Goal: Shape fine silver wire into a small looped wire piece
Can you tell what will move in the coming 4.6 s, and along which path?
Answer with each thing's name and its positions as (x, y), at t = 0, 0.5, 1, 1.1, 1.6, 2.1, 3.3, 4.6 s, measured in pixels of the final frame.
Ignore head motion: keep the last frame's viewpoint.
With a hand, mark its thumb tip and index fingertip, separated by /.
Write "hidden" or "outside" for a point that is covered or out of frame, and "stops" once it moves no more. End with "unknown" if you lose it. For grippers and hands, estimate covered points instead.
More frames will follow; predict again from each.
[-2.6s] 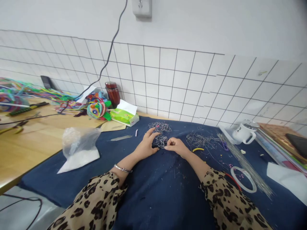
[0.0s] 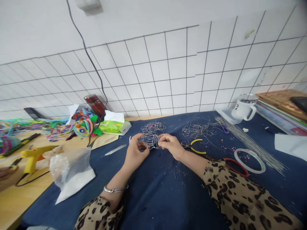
right hand: (159, 144)/(159, 144) (157, 148)/(161, 147) (164, 139)/(165, 140) (164, 139)/(164, 140) (158, 146)/(154, 144) (156, 147)/(155, 148) (161, 142)/(161, 143) (158, 147)/(158, 138)

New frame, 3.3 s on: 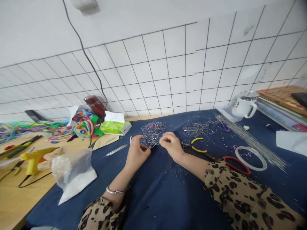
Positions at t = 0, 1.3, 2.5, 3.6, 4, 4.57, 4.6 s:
small looped silver wire piece: (152, 140) (151, 144) (153, 144) (153, 146) (156, 141) (159, 143) (159, 143)
left hand: (149, 148)/(145, 138) (146, 147)/(146, 137) (147, 147)/(147, 140) (149, 150)/(150, 144) (136, 141)/(135, 143) (155, 151)/(157, 142) (155, 152)/(157, 142)
right hand: (161, 142)/(161, 142) (158, 146)/(159, 137) (159, 143)/(157, 139) (158, 147)/(156, 140) (165, 137)/(160, 137) (164, 137)/(161, 141) (164, 136)/(161, 141)

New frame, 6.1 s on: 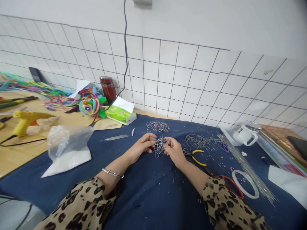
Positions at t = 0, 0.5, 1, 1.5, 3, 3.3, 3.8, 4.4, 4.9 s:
left hand: (155, 142)/(157, 138) (155, 144)/(154, 146) (156, 147)/(159, 143) (146, 138)/(147, 136) (150, 135)/(150, 135) (155, 140)/(156, 139) (154, 149)/(156, 138) (157, 142)/(157, 140) (157, 141)/(159, 139)
right hand: (164, 145)/(164, 139) (167, 146)/(167, 136) (164, 147)/(163, 138) (166, 145)/(166, 138) (164, 147)/(164, 146) (169, 145)/(170, 147) (171, 144)/(164, 140) (169, 145)/(163, 140) (165, 147)/(163, 138)

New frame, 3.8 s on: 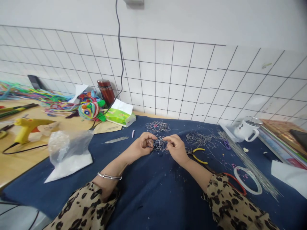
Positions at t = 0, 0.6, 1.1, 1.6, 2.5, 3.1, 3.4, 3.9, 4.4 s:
left hand: (153, 149)/(156, 139) (156, 142)/(157, 140) (157, 141)/(159, 139) (161, 146)/(162, 142) (158, 146)/(159, 139) (154, 144)/(152, 143) (153, 142)/(152, 142) (159, 149)/(162, 148) (158, 147)/(158, 148)

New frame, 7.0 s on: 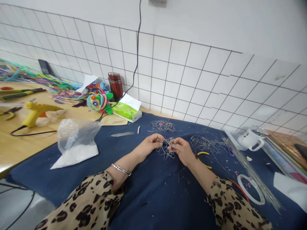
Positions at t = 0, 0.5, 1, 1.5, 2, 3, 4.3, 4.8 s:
small looped silver wire piece: (166, 148) (165, 149) (167, 147) (176, 140) (174, 142) (178, 140) (182, 153) (183, 153)
left hand: (163, 145)/(164, 141) (162, 147)/(163, 143) (164, 145)/(164, 141) (172, 133)/(170, 133) (174, 141)/(171, 137) (169, 131)/(171, 132) (174, 146)/(176, 148) (178, 150)/(176, 149)
right hand: (173, 145)/(174, 144) (172, 145)/(173, 144) (174, 145)/(175, 144) (181, 140)/(182, 139) (178, 142)/(179, 140) (186, 140)/(188, 139) (191, 154)/(191, 153) (191, 154)/(190, 153)

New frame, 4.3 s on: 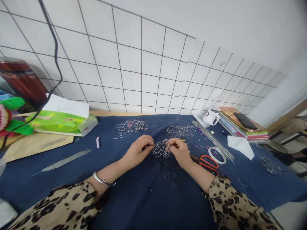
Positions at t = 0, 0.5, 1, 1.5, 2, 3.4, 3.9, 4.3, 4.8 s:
left hand: (152, 146)/(154, 147) (157, 149)/(154, 148) (155, 151)/(153, 152) (153, 152)/(153, 151) (159, 154)/(160, 142) (159, 150)/(154, 139) (159, 149)/(160, 146) (159, 150)/(162, 146) (159, 149)/(159, 149)

